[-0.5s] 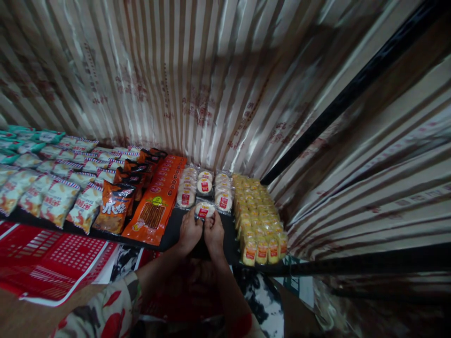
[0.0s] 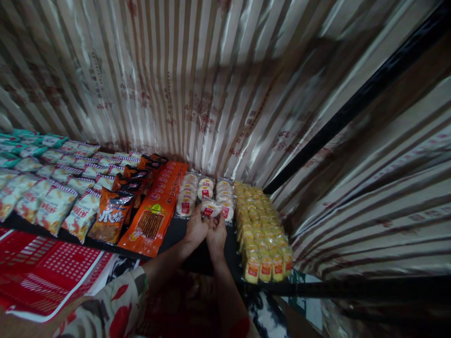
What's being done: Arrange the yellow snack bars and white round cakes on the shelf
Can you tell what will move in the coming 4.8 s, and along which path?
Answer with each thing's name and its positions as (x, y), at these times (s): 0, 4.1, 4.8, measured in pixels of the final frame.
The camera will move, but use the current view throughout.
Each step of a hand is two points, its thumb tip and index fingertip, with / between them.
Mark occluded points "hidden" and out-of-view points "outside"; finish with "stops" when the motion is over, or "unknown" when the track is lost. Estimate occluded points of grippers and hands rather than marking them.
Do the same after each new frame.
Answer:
wrapped white round cake: (209, 209) (209, 194) (210, 194)
left hand: (205, 218)/(202, 204) (208, 193)/(204, 184) (208, 193)/(204, 183)
right hand: (210, 218)/(218, 211) (202, 211)/(207, 199) (204, 213)/(207, 199)

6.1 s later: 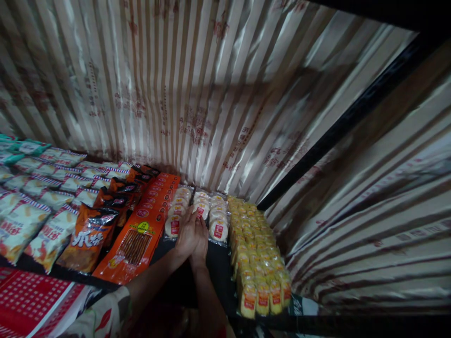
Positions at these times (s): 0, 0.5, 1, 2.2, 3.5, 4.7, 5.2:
wrapped white round cake: (174, 226) (173, 222) (174, 221) (175, 226) (193, 234) (198, 220) (199, 218)

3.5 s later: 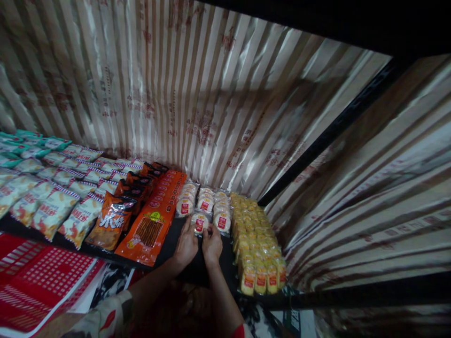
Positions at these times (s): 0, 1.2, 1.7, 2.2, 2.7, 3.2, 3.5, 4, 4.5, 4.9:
wrapped white round cake: (199, 224) (204, 213) stops
left hand: (191, 237)/(198, 225) (200, 219)/(200, 209) (200, 221)/(206, 212) (205, 227)/(212, 216) (183, 216)/(184, 204) (180, 213)/(181, 201) (182, 212)/(182, 200) (183, 213)/(184, 204) (182, 211)/(181, 198) (189, 213)/(190, 200)
right hand: (207, 229)/(206, 226) (203, 226)/(208, 217) unknown

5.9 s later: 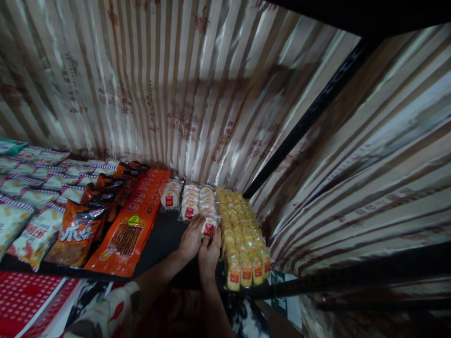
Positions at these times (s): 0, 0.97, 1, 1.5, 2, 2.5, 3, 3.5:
left hand: (199, 232)/(206, 220) (200, 239)/(205, 233) (200, 239)/(205, 233) (198, 238)/(204, 233) (236, 268)/(238, 245) (244, 276)/(244, 249) (242, 277)/(241, 248) (238, 275)/(241, 247)
right hand: (208, 236)/(214, 226) (206, 236)/(211, 224) (206, 236)/(211, 224) (208, 233)/(209, 218) (261, 218)/(258, 218) (263, 224)/(258, 225) (271, 231)/(267, 234) (265, 239)/(260, 235)

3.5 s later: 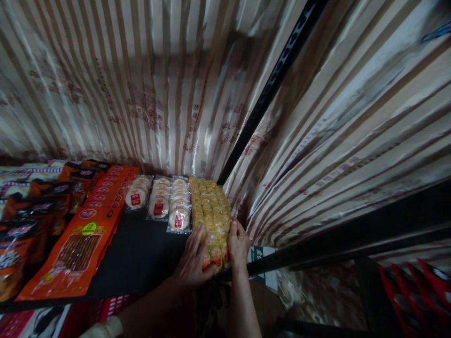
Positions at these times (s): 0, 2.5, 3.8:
left hand: (210, 263)/(210, 235) (206, 253)/(200, 227) (206, 254)/(200, 228)

